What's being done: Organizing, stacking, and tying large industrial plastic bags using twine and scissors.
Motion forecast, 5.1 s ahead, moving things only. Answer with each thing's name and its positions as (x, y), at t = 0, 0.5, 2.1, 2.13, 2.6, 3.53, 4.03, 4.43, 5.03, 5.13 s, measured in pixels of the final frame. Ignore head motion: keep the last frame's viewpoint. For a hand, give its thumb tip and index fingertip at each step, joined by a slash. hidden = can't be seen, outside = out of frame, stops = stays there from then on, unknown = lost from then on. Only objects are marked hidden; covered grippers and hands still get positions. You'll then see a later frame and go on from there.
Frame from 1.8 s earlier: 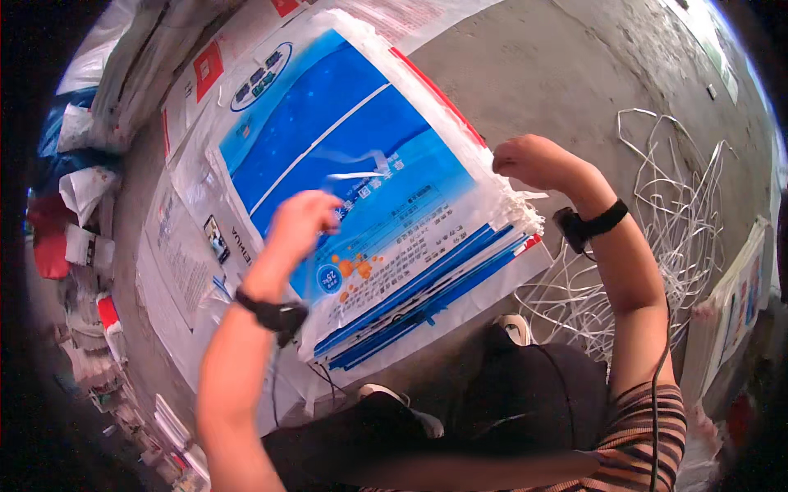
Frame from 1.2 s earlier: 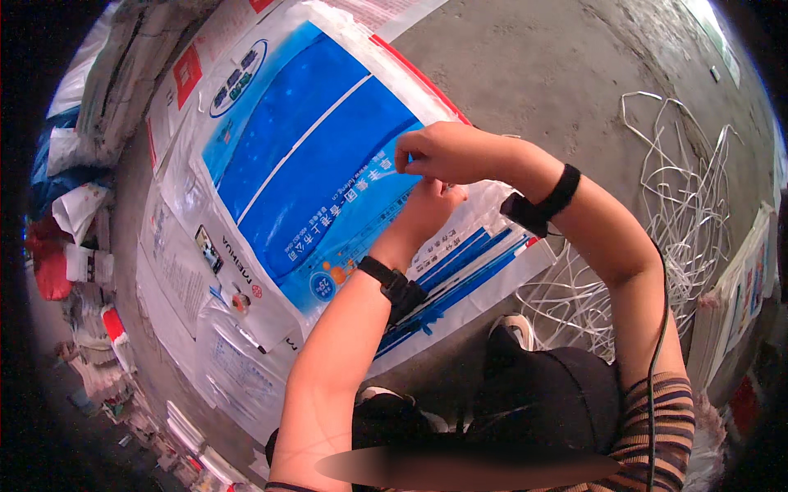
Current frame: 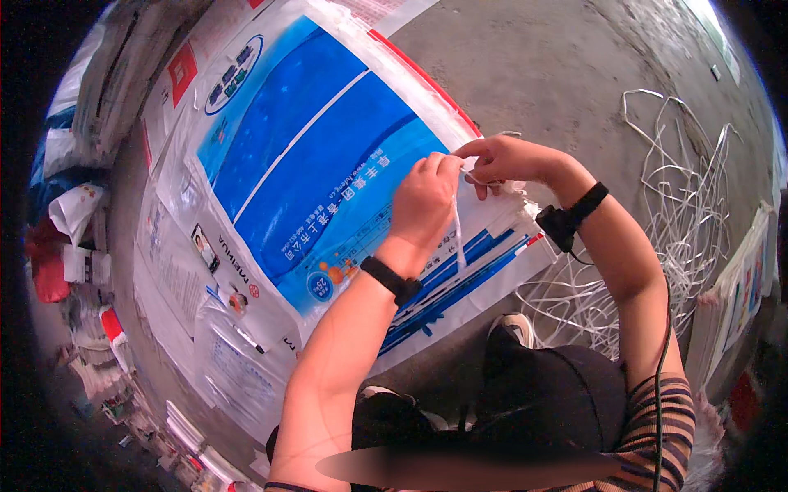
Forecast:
long white plastic twine: (461, 184) (473, 175) (482, 189) (482, 189) (467, 192) (431, 165) (466, 156) (471, 170) (444, 156) (417, 152)
left hand: (455, 176)/(460, 166) (460, 187)/(456, 187) (452, 187)/(458, 209) (455, 187)/(461, 209) (446, 185)/(448, 206) (448, 137)/(462, 150) (472, 169)/(467, 170) (487, 192)/(481, 188) (418, 159)/(421, 157) (373, 154)/(377, 152)
right hand: (470, 175)/(459, 175) (499, 159)/(497, 157) (528, 127)/(518, 134) (529, 122)/(519, 128) (501, 122)/(506, 138) (483, 184)/(490, 186) (483, 176)/(485, 171) (475, 159)/(476, 156) (502, 170)/(494, 146) (499, 181)/(495, 165)

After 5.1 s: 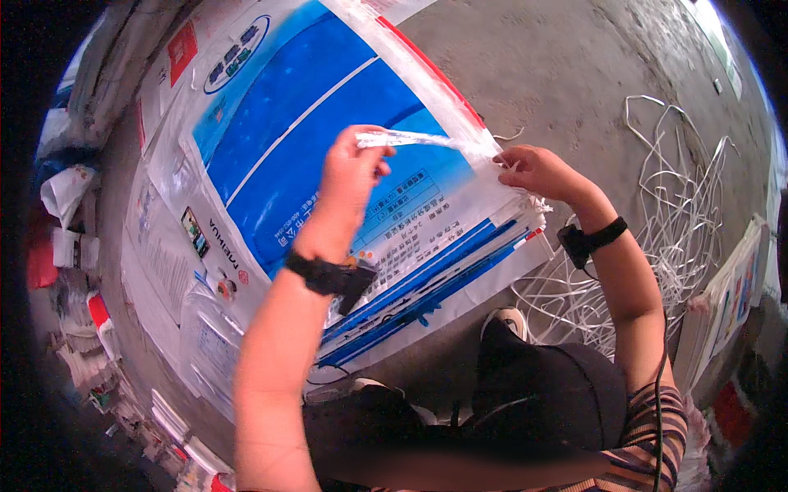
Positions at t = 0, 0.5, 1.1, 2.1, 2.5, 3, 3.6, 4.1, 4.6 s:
scissors with blue and black handles: hidden (428, 291) (428, 291) (428, 291) (428, 291) (428, 291) (405, 322) (410, 328) (568, 91)
long white plastic twine: (425, 140) (213, 290) (227, 422) (350, 376) (361, 376) (330, 408) (379, 351) (372, 356) (373, 354)
left hand: (382, 138)/(384, 136) (196, 298)/(198, 296) (242, 428)/(242, 427) (326, 374)/(324, 356) (343, 411)/(346, 405) (313, 417)/(304, 394) (374, 371)/(367, 356) (373, 365)/(366, 357) (371, 360)/(370, 356)
right hand: (504, 175)/(500, 159) (565, 167)/(564, 172) (609, 176)/(609, 184) (549, 248)/(556, 254) (562, 278)/(565, 267) (488, 320)/(486, 300) (419, 354)/(410, 347) (402, 317)/(384, 321) (587, 102)/(578, 107)

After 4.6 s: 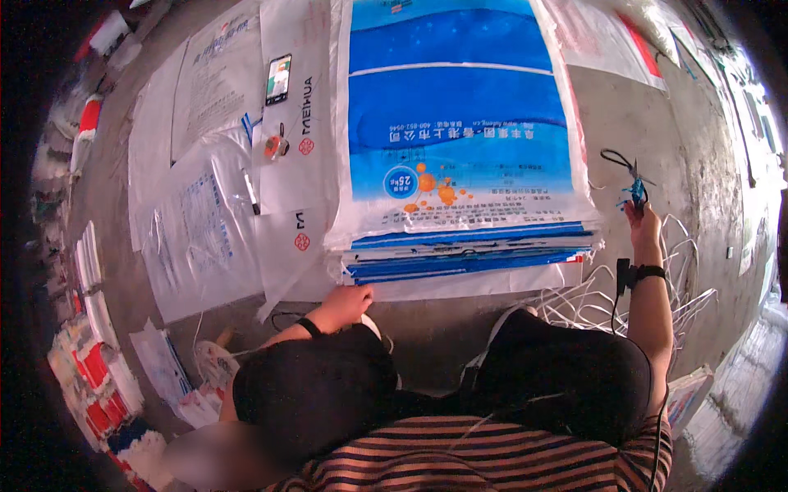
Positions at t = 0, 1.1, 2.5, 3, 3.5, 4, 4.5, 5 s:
scissors with blue and black handles: (635, 184) (621, 194) stops
long white plastic twine: (373, 295) (397, 208) (406, 322) (380, 292) (352, 259) (324, 224) (352, 83) (542, 204)
left hand: (369, 300)/(368, 296) (332, 254)/(340, 245) (344, 264)/(353, 260) (333, 250)/(347, 246) (321, 237)/(338, 237) (294, 207)/(303, 218) (309, 95)/(308, 111) (499, 214)/(493, 213)
right hand: (646, 198)/(638, 197) (457, 252)/(456, 261) (468, 322)/(463, 322) (479, 280)/(470, 275) (536, 256)/(530, 249) (586, 231)/(585, 226) (592, 222)/(594, 221) (576, 203)/(575, 202)

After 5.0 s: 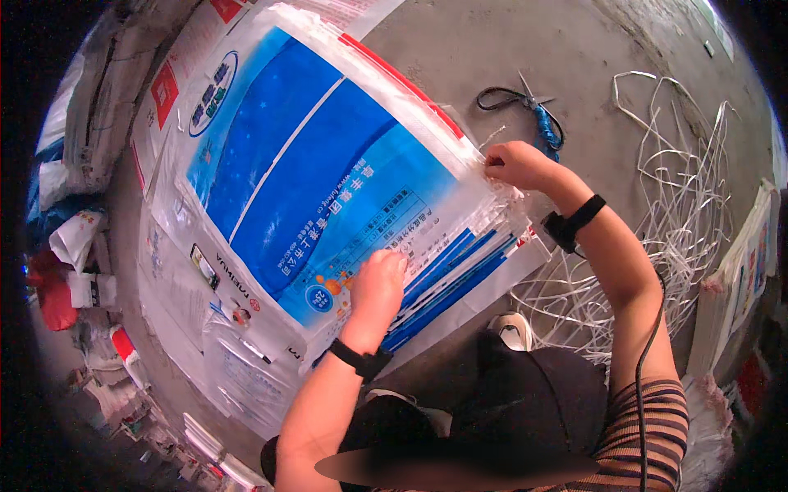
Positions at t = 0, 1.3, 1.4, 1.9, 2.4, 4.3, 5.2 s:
long white plastic twine: (449, 209) (462, 197) (462, 198) (464, 180) (465, 163) (493, 190) (502, 181)
left hand: (407, 264)/(405, 261) (401, 254)/(401, 256) (401, 255)/(401, 257) (421, 237)/(420, 241) (460, 183)/(465, 186) (485, 202)/(485, 200) (482, 180)/(482, 187)
right hand: (489, 170)/(492, 165) (510, 129)/(511, 134) (528, 112)/(530, 118) (515, 182)/(519, 187) (496, 179)/(499, 177) (489, 187)/(491, 184) (521, 162)/(518, 172)

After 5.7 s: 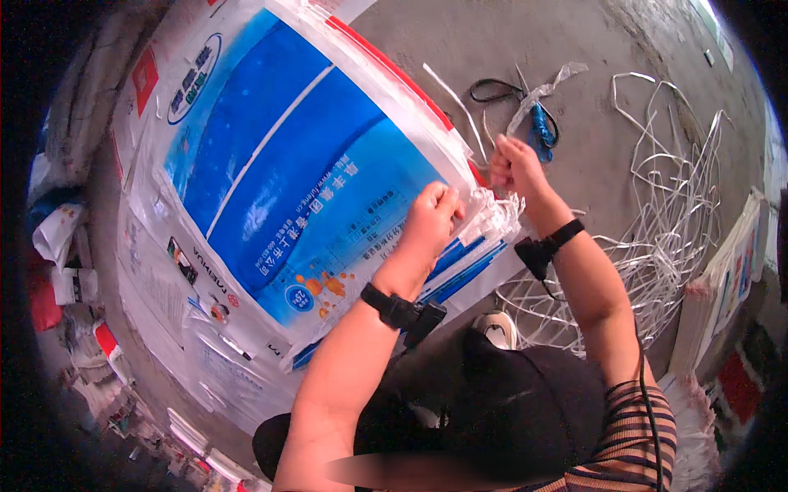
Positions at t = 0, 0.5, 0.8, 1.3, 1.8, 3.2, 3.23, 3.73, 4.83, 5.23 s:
long white plastic twine: (478, 184) (478, 184) (467, 169) (460, 178) (476, 171) (465, 180) (466, 180) (464, 183) (463, 192) (465, 194)
left hand: (455, 187)/(459, 202) (455, 167)/(462, 184) (443, 184)/(447, 204) (451, 168)/(453, 169) (473, 183)/(474, 185) (467, 182)/(445, 176) (466, 182)/(446, 177) (466, 183)/(460, 180) (461, 185)/(468, 197) (456, 185)/(460, 195)
right hand: (495, 132)/(500, 148) (499, 128)/(496, 142) (477, 122)/(482, 138) (459, 196)/(467, 185) (476, 139)/(481, 151) (477, 193)/(475, 188) (477, 193)/(475, 187) (472, 195)/(473, 188) (472, 198)/(482, 188) (481, 190)/(488, 183)

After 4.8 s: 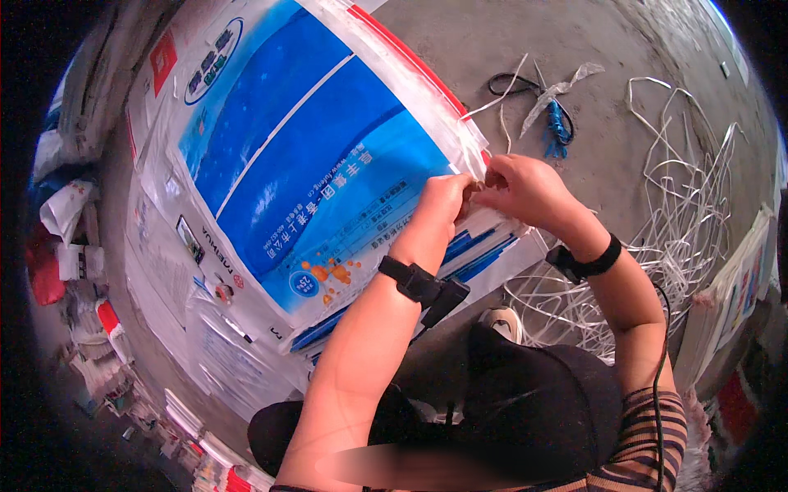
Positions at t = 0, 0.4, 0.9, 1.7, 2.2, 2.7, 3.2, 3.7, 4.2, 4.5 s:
long white plastic twine: (477, 182) (479, 184) (478, 178) (492, 192) (483, 177) (490, 186) (485, 176) stops
left hand: (475, 175)/(481, 187) (470, 175)/(474, 185) (468, 175)/(475, 186) (461, 186)/(460, 193) (462, 183)/(460, 192) (461, 180)/(459, 188) (324, 287)/(323, 277) (335, 352)/(314, 317) (347, 354)/(315, 315) (275, 329)/(281, 309)
right hand: (485, 188)/(495, 179) (495, 181)/(503, 174) (490, 171)/(499, 166) (525, 203)/(525, 197) (506, 160)/(501, 166) (511, 164)/(511, 174) (506, 181)/(498, 164) (448, 265)/(437, 221) (441, 288)/(396, 279) (438, 294)/(376, 282)

